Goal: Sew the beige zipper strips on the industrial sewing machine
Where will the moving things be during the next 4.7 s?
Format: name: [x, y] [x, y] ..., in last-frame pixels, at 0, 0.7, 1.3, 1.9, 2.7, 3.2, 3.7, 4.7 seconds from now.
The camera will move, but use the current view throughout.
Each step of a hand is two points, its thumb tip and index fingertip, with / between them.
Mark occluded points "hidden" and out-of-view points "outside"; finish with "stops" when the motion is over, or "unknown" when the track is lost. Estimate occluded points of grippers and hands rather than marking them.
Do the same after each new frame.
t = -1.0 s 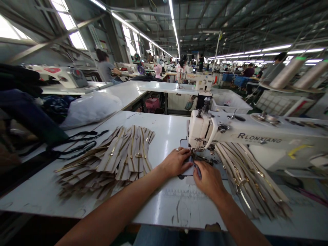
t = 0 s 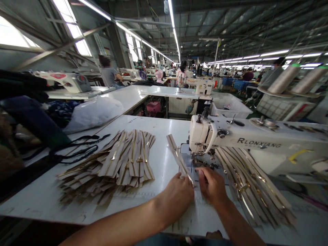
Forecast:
beige zipper strip: [180, 159] [204, 183] [211, 213] [209, 213] [210, 218] [210, 218] [209, 217] [206, 216]
left hand: [188, 191]/[191, 188] [200, 188]/[203, 188] [201, 174]/[195, 179] [193, 169]/[196, 171] [193, 170]/[198, 169] [193, 170]/[199, 168] [191, 167]/[197, 168] [192, 167]/[196, 169]
right hand: [201, 172]/[196, 171] [212, 169]/[206, 168] [198, 172]/[195, 169] stops

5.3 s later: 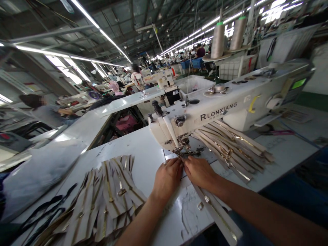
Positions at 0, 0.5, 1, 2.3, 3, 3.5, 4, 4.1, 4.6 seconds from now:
beige zipper strip: [208, 200] [207, 199] [207, 198] [189, 180] [185, 176] [185, 176] [183, 180] [182, 179] [76, 202]
left hand: [180, 166]/[184, 161] [180, 165]/[184, 159] [181, 168]/[187, 163] [181, 167]/[183, 165] [180, 166]/[183, 165] [180, 167]/[182, 165] [177, 171]/[178, 173] [176, 175]/[178, 173] [72, 181]/[85, 180]
right hand: [185, 164]/[183, 163] [187, 163]/[185, 165] [196, 176]/[190, 172] [185, 165]/[183, 162] [185, 165]/[182, 160] [185, 165]/[183, 162] [182, 172]/[179, 170] [183, 171]/[178, 168] [183, 171]/[180, 171]

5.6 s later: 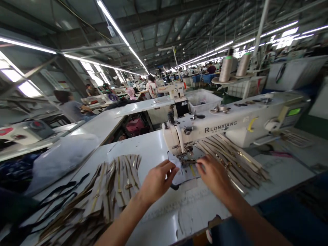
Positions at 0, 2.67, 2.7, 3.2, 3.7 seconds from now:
beige zipper strip: hidden [172, 164] [173, 164] [177, 168] [179, 169]
right hand: [202, 164]/[200, 163] [184, 172]/[181, 171] [185, 172]/[182, 170] [188, 174]/[184, 175] [191, 179]/[185, 176]

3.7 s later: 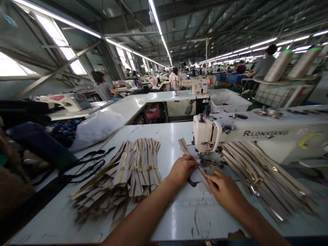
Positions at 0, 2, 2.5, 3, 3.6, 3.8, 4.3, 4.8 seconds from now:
beige zipper strip: [197, 166] hidden hidden [197, 160] [199, 158] stops

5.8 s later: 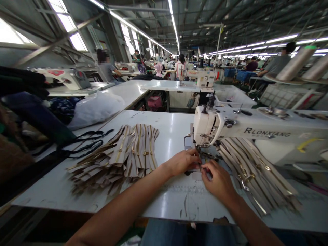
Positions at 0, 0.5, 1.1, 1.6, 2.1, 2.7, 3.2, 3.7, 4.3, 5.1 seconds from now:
beige zipper strip: [197, 148] [197, 149] [197, 148] [196, 148] [195, 147] [192, 156] [211, 171] [216, 200] [212, 199] [211, 198]
left hand: [198, 167]/[202, 165] [199, 167]/[202, 166] [198, 162]/[197, 159] [198, 161]/[198, 151] [197, 161]/[198, 150] [198, 177]/[201, 179] [215, 176]/[218, 176] [203, 161]/[198, 165] [200, 162]/[203, 163] [198, 162]/[202, 162]
right hand: [205, 170]/[203, 170] [205, 172]/[203, 173] [201, 167]/[200, 162] [201, 168]/[200, 159] [199, 171]/[197, 173] [219, 161]/[211, 162] [221, 161]/[213, 162] [210, 162]/[206, 163] [204, 164]/[201, 164] [205, 164]/[202, 165]

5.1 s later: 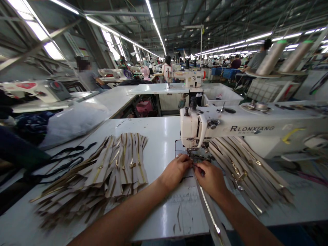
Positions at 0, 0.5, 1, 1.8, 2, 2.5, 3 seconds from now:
beige zipper strip: [207, 204] [205, 203] [205, 205] [204, 205] [204, 205] [205, 207] [198, 188]
right hand: [197, 168]/[195, 169] [196, 169]/[192, 165] [195, 168]/[192, 163] [197, 171]/[193, 167] [201, 180]/[196, 172] [201, 181]/[195, 178] [196, 171]/[192, 171]

